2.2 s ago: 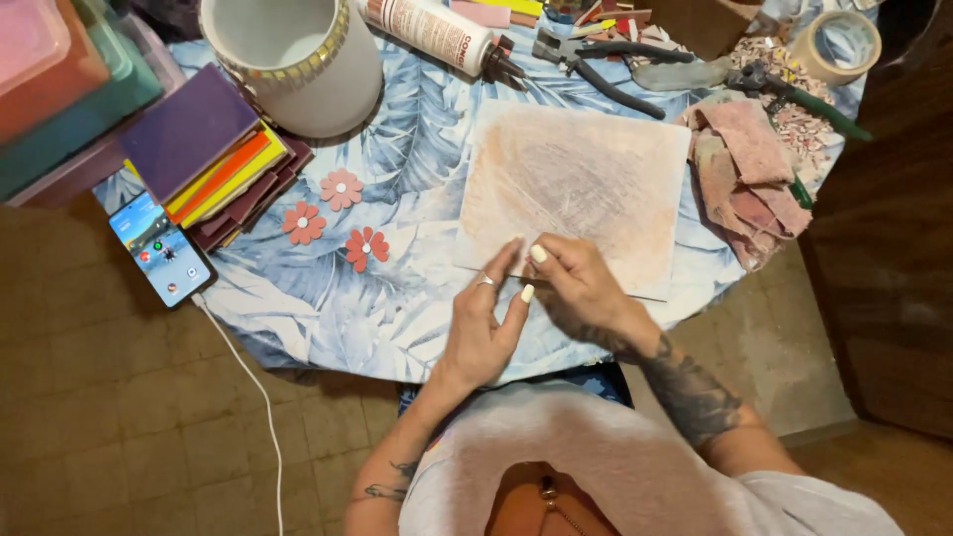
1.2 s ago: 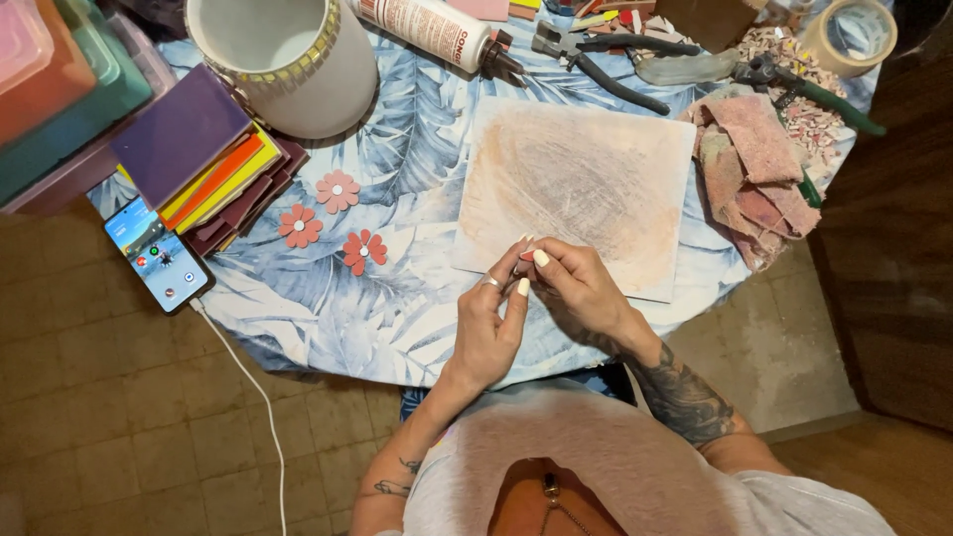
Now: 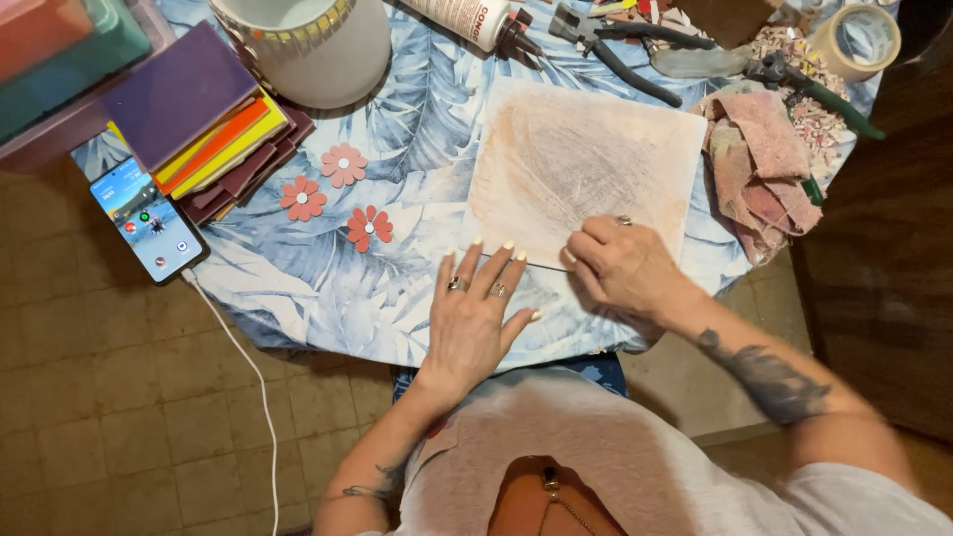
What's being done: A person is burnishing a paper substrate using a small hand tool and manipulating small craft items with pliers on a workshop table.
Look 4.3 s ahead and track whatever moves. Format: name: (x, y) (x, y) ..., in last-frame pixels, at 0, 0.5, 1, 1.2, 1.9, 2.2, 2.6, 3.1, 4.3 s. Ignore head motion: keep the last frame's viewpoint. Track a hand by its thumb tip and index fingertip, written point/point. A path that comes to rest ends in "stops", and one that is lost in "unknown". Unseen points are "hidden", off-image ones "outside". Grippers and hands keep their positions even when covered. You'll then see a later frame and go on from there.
left hand: (535, 307)/(522, 259) (541, 332)/(514, 266) (541, 338)/(515, 268) (546, 345)/(513, 268) (522, 286)/(519, 246) (527, 284)/(531, 261) (525, 309)/(521, 268) (543, 350)/(514, 277) (543, 355)/(514, 272)
right hand: (568, 263)/(584, 260) (485, 214)/(499, 215) (500, 232)/(509, 231) (509, 255)/(516, 248) (547, 260)/(544, 271) (535, 264)/(539, 280) (563, 282)/(580, 276) (493, 233)/(504, 233) (485, 213)/(494, 218)

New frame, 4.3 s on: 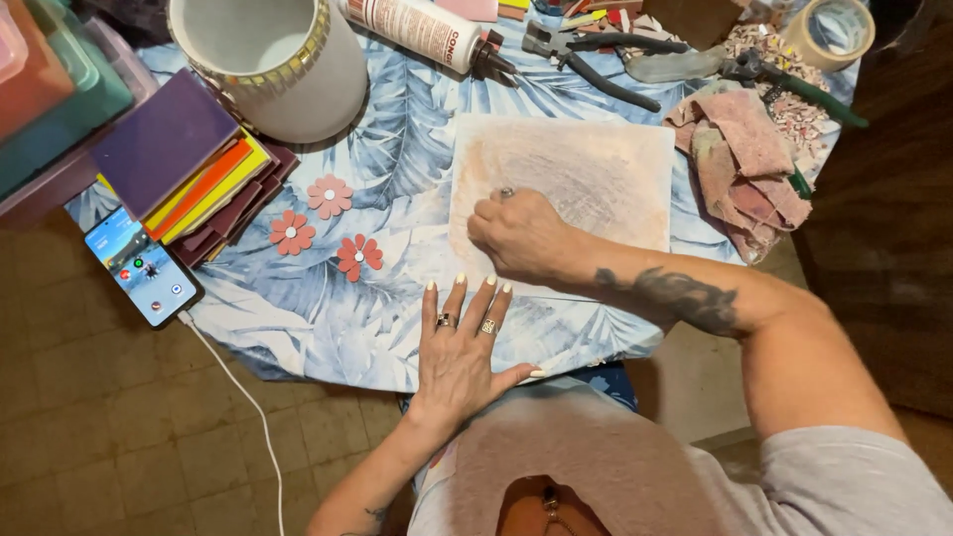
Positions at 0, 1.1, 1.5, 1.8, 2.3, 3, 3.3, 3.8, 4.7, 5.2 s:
left hand: (543, 370)/(507, 289) (536, 370)/(507, 291) (537, 371)/(506, 293) (534, 351)/(505, 292) (532, 284)/(537, 249) (528, 343)/(513, 293) (539, 358)/(509, 295) (540, 354)/(509, 291) (518, 297)/(512, 254) (531, 289)/(529, 270)
right hand: (474, 232)/(484, 236) (536, 278)/(544, 278) (549, 297)/(557, 294) (598, 255)/(610, 243) (542, 265)/(545, 286) (584, 279)/(599, 279) (483, 236)/(494, 234) (520, 282)/(529, 280) (541, 263)/(543, 281) (539, 276)/(547, 288)

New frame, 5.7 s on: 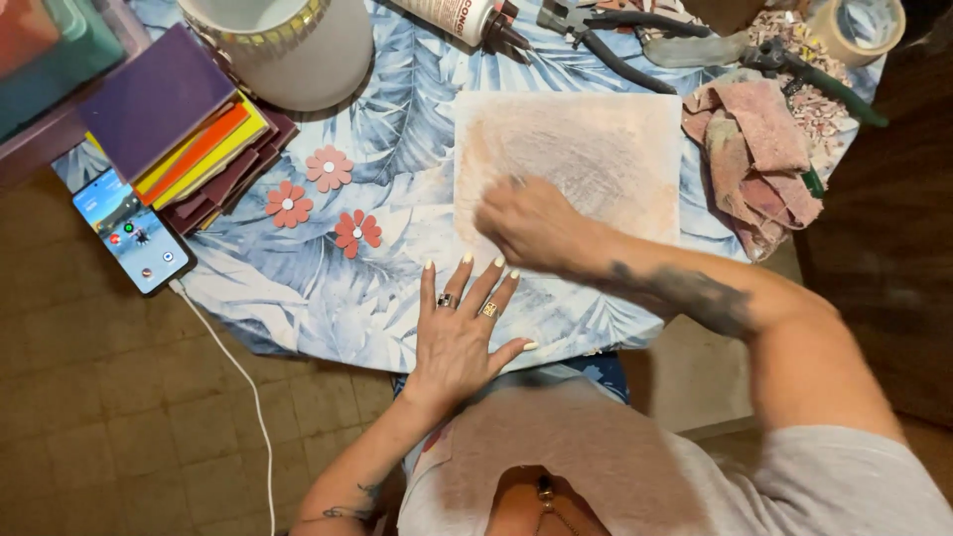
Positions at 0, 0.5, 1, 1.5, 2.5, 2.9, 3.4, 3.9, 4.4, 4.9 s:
left hand: (532, 338)/(513, 278) (539, 350)/(514, 277) (534, 349)/(513, 279) (544, 269)/(531, 257) (527, 298)/(531, 276) (527, 341)/(505, 287) (527, 347)/(507, 287) (527, 284)/(536, 254) (536, 283)/(536, 263) (531, 287)/(531, 272)
right hand: (483, 227)/(494, 224) (537, 272)/(548, 265) (639, 266)/(635, 260) (542, 271)/(537, 283) (551, 277)/(553, 283) (489, 247)/(504, 247) (589, 260)/(598, 256) (542, 260)/(539, 273) (543, 256)/(548, 273) (536, 264)/(538, 276)

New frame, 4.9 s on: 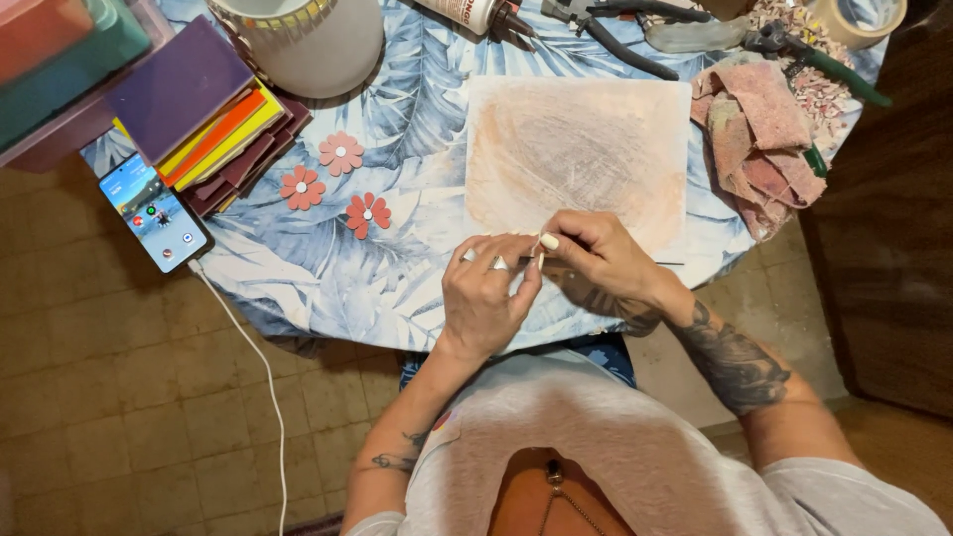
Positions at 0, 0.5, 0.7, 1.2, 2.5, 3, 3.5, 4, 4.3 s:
left hand: (535, 259)/(535, 244) (542, 323)/(516, 260) (542, 323)/(514, 258) (542, 322)/(514, 259) (519, 263)/(522, 220) (535, 253)/(541, 218) (548, 309)/(528, 255) (549, 317)/(525, 255) (549, 321)/(524, 256)
right hand: (540, 237)/(543, 250) (481, 187)/(493, 189) (521, 240)/(533, 238) (469, 179)/(484, 177) (541, 234)/(542, 249) (539, 228)/(542, 248) (567, 246)/(575, 242) (565, 251)/(576, 247) (511, 227)/(518, 220)

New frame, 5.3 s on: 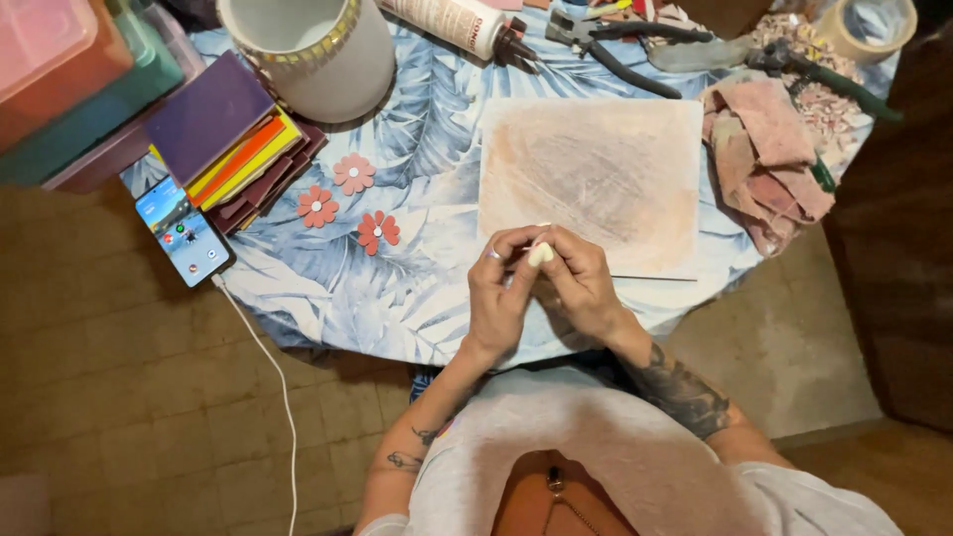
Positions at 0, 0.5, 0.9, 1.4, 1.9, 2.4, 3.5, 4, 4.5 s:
small red petal piece: hidden (547, 251) (547, 258) (542, 260) hidden hidden (550, 226) stops
left hand: (538, 252)/(543, 231) (512, 274)/(515, 229) (540, 281)/(548, 238) (532, 273)/(548, 237) (524, 298)/(515, 259) (550, 334)/(530, 278) (539, 234)/(553, 208) (543, 237)/(553, 214) (546, 241)/(554, 212)
right hand: (538, 243)/(527, 261) (554, 249)/(538, 265) (554, 255)/(543, 272) (545, 254)/(534, 274) (526, 232)/(527, 230) (555, 272)/(560, 265) (555, 221)/(546, 239) (564, 226)/(544, 243) (555, 224)/(548, 243)

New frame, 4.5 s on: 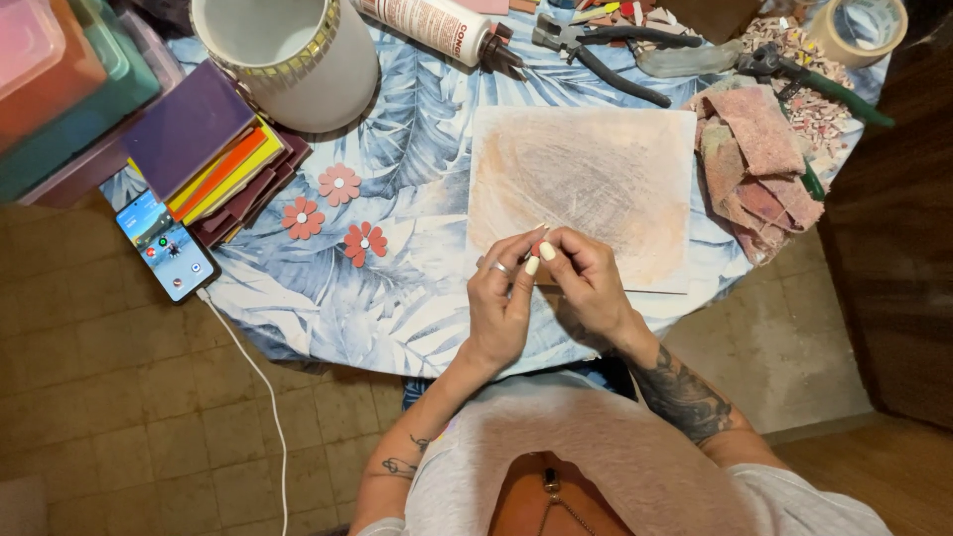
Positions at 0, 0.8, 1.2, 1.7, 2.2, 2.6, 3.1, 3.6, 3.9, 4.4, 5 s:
small red petal piece: (536, 249) hidden hidden (484, 274) (470, 272) (370, 295) (352, 287) (341, 269) (339, 263) (338, 261) (337, 254)
small red petal piece: (357, 258) (357, 258) (357, 258) (357, 258) (357, 258) (357, 258) (357, 258) (357, 258) (357, 258) (349, 275) (350, 274)
left hand: (532, 259)/(540, 229) (521, 335)/(502, 285) (520, 336)/(503, 285) (482, 292)/(479, 255) (467, 289)/(470, 265) (371, 297)/(364, 285) (346, 301)/(323, 282) (336, 278)/(315, 270) (334, 274)/(318, 269) (325, 287)/(309, 285) (328, 285)/(309, 281)
right hand: (542, 241)/(534, 260) (481, 239)/(494, 241) (642, 273)/(633, 269) (483, 267)/(484, 286) (470, 275)/(475, 286) (406, 281)/(402, 270) (384, 327)/(359, 307) (377, 313)/(350, 273) (375, 308)/(343, 269) (369, 311)/(339, 266) (364, 323)/(339, 259)

